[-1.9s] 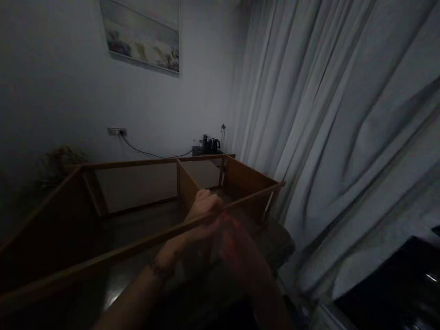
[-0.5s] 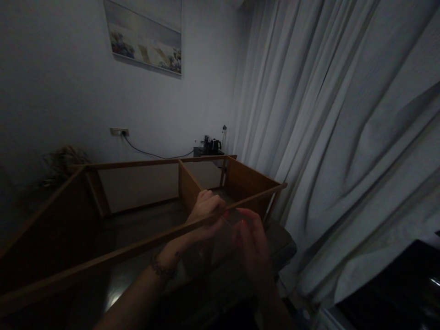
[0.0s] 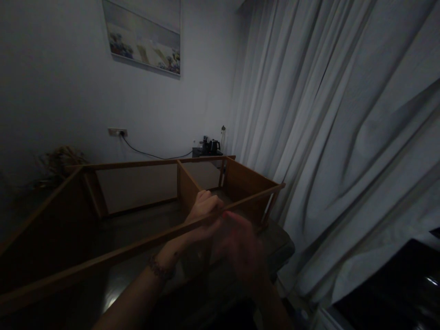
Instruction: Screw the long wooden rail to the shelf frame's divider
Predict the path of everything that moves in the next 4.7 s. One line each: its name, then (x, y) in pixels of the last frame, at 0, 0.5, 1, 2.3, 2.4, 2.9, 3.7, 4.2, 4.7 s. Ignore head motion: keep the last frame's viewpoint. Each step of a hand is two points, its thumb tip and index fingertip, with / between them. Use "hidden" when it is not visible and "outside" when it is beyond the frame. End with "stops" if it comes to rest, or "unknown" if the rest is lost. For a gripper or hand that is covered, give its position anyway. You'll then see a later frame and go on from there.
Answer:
right hand: (233, 234)/(227, 215) (229, 244)/(223, 231) (246, 223)/(250, 210) (224, 237)/(221, 234) (231, 226)/(222, 232) (238, 231)/(231, 218) (229, 239)/(221, 226) (232, 230)/(223, 231) (237, 226)/(235, 217)

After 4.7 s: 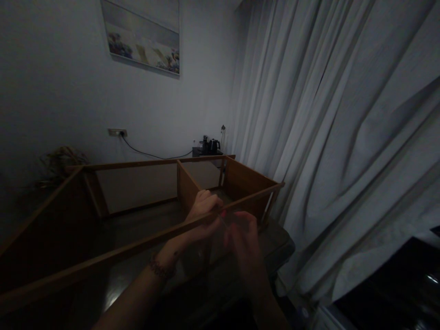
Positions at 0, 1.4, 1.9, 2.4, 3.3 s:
right hand: (236, 224)/(235, 216) (238, 218)/(238, 196) (233, 224)/(230, 217) (232, 225)/(230, 239) (229, 228)/(234, 233)

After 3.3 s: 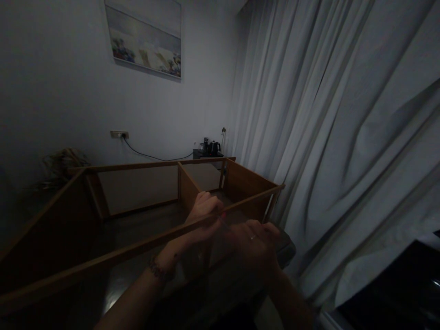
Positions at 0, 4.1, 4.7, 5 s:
left hand: (220, 213)/(220, 215) (229, 219)/(225, 214) (223, 214)/(220, 216) (224, 214)/(220, 216)
right hand: (229, 230)/(234, 235) (234, 231)/(236, 225) (230, 225)/(223, 248) (229, 241)/(230, 231)

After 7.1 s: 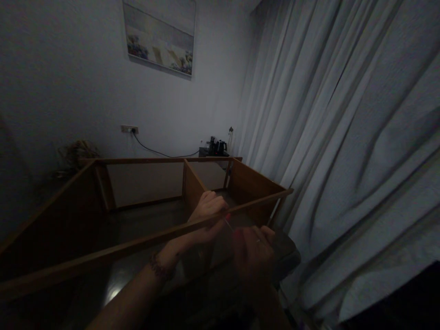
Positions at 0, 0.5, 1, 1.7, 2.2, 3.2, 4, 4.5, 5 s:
right hand: (240, 232)/(235, 240) (236, 229)/(237, 240) (243, 228)/(234, 244) (233, 235)/(229, 247) (234, 232)/(233, 245) (237, 232)/(233, 243) (239, 235)/(233, 239) (231, 242)/(218, 227) (237, 232)/(228, 250)

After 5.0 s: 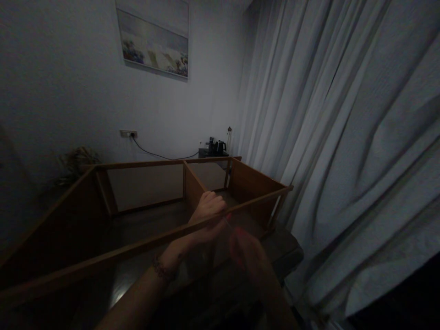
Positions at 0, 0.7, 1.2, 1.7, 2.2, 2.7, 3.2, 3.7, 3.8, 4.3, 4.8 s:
right hand: (238, 230)/(230, 248) (242, 229)/(231, 250) (240, 230)/(240, 241) (239, 230)/(222, 248) (242, 237)/(231, 223) (239, 231)/(230, 231) (253, 219)/(237, 241) (239, 233)/(231, 226) (238, 232)/(230, 228) (239, 243)/(225, 232) (232, 238)/(229, 228)

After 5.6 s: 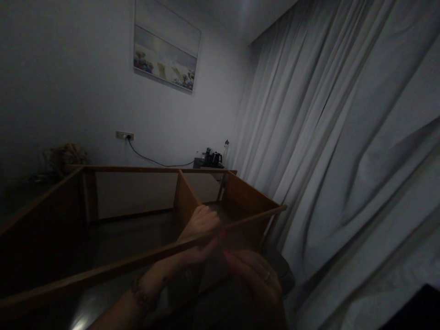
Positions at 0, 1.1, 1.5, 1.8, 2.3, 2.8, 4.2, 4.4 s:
right hand: (240, 272)/(228, 256) (236, 255)/(228, 252) (241, 251)/(223, 259) (236, 260)/(224, 243) (238, 252)/(232, 247) (228, 263)/(221, 263) (239, 261)/(230, 252) (227, 265)/(224, 264)

